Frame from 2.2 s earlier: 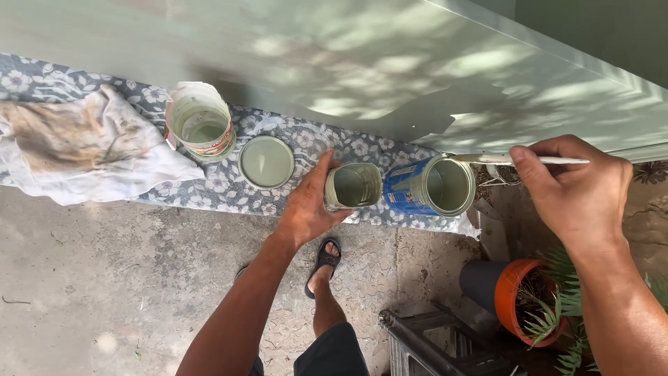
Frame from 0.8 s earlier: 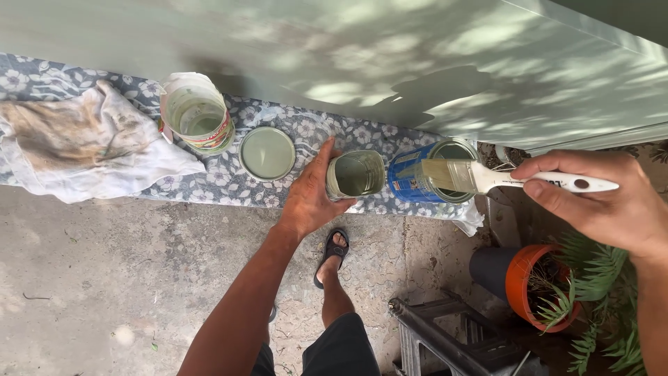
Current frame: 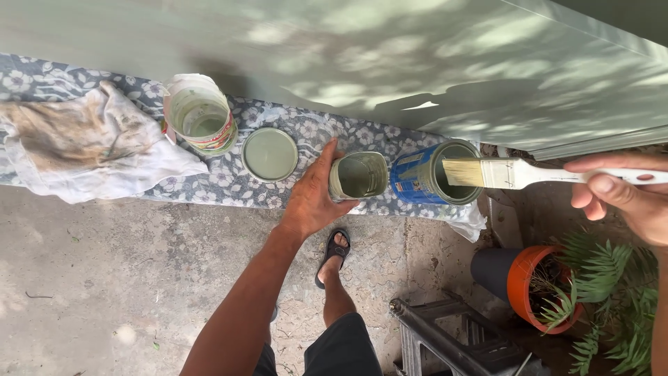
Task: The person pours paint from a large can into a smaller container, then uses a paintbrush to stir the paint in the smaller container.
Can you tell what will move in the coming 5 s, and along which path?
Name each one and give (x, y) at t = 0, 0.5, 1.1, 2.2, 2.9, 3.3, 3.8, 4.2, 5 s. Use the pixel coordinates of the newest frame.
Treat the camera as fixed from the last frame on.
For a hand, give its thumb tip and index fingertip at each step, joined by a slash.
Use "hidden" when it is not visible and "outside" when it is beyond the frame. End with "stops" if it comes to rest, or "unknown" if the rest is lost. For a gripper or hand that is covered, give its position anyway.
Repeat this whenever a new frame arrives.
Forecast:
white-handled paintbrush: (548, 174) (440, 177) (457, 178) (552, 191) (561, 189) (534, 207) (497, 178) (507, 155) (540, 184)
right hand: (597, 185)/(571, 168) (470, 194)/(448, 175) (487, 198)/(462, 179) (562, 205)/(565, 181) (564, 197)/(568, 185) (528, 211)/(535, 206) (492, 162)/(500, 174) (526, 115)/(550, 152) (593, 177)/(575, 185)

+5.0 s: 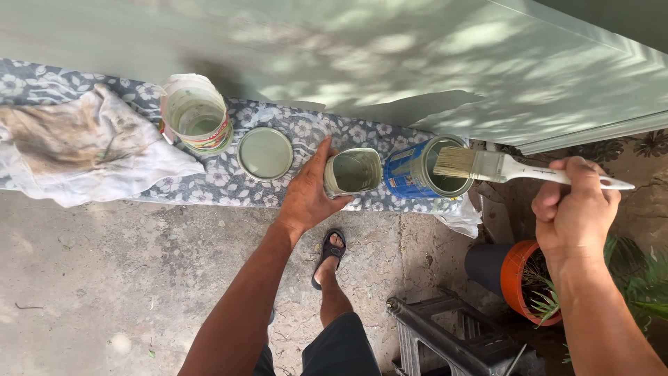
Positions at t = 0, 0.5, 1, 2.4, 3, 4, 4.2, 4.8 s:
white-handled paintbrush: (525, 171) (434, 160) (448, 165) (502, 136) (488, 173) (423, 164) (431, 167) (456, 170)
right hand: (574, 162)/(558, 171) (480, 135)/(459, 155) (465, 148)/(467, 166) (495, 118)/(506, 133) (491, 172)/(499, 167) (431, 177)/(427, 162) (444, 184)/(436, 167) (464, 182)/(462, 167)

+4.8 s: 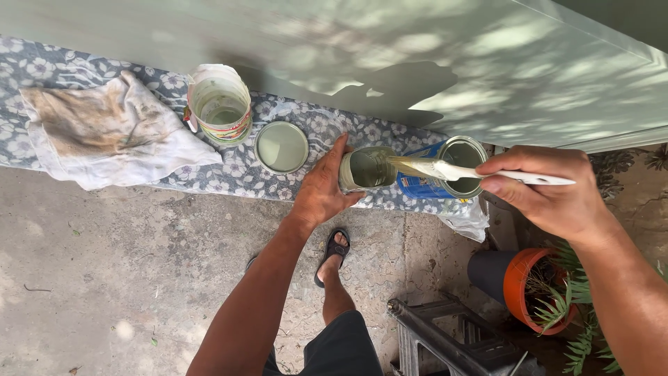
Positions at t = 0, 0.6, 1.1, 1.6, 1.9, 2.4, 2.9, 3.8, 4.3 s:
white-handled paintbrush: (475, 173) (522, 172) (532, 189) (549, 173) (554, 157) (535, 131) (552, 151) (454, 162) (478, 173)
right hand: (483, 186)/(482, 171) (530, 165)/(536, 165) (552, 205)/(538, 185) (558, 179)/(551, 173) (562, 163)/(553, 158) (544, 134)/(529, 126) (558, 150)/(553, 139) (457, 159)/(458, 159) (480, 167)/(483, 170)

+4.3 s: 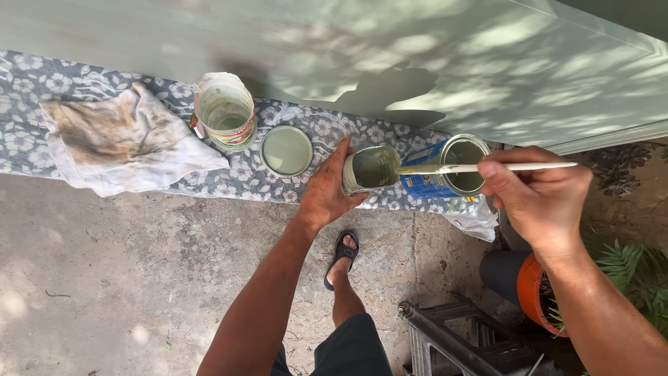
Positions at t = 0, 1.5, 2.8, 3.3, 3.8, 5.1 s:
white-handled paintbrush: (482, 168) (512, 131) (524, 183) (514, 130) (547, 135) (464, 158)
right hand: (483, 162)/(487, 165) (513, 127)/(510, 130) (542, 190)/(520, 178) (526, 116)/(515, 120) (566, 119)/(560, 118) (477, 148)/(471, 160)

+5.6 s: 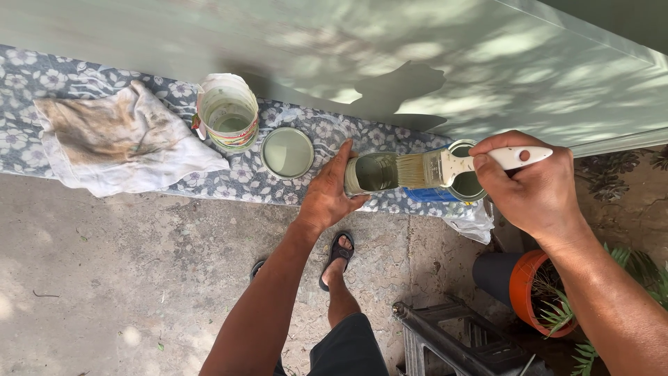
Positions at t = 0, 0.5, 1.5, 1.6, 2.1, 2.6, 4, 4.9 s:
white-handled paintbrush: (470, 164) (548, 160) (521, 190) (533, 188) (545, 152) (527, 130) (442, 178) (473, 161)
right hand: (481, 154)/(475, 157) (557, 146)/(557, 153) (543, 199)/(525, 188) (552, 196)/(532, 183) (550, 152)/(542, 152) (531, 130)/(520, 126) (458, 195)/(440, 180) (484, 169)/(475, 156)

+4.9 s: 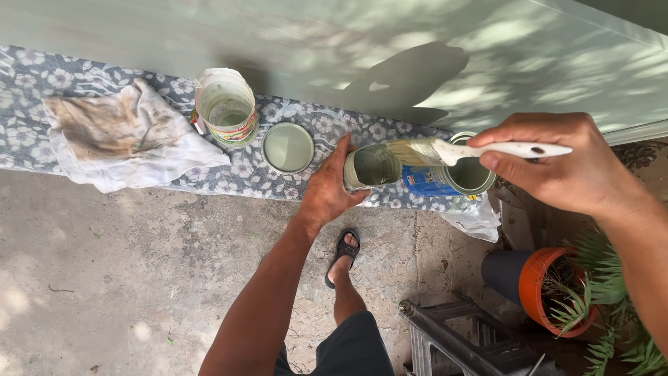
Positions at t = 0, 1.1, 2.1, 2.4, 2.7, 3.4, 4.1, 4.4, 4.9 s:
white-handled paintbrush: (472, 151) (507, 159) (519, 182) (546, 183) (548, 134) (561, 147) (513, 171) (449, 168) (407, 166)
left hand: (370, 195)/(346, 133) (370, 197)/(345, 134) (368, 198)/(346, 133) (368, 198)/(345, 132) (368, 196)/(343, 133) (368, 198)/(343, 133) (371, 200)/(344, 133) (368, 200)/(342, 134) (313, 190)/(310, 138)
right hand: (483, 160)/(474, 147) (515, 151)/(510, 144) (528, 187)/(525, 178) (561, 192)/(547, 176) (556, 147)/(550, 131) (566, 133)/(564, 141) (533, 157)/(533, 162) (460, 159)/(460, 159) (415, 162)/(408, 160)

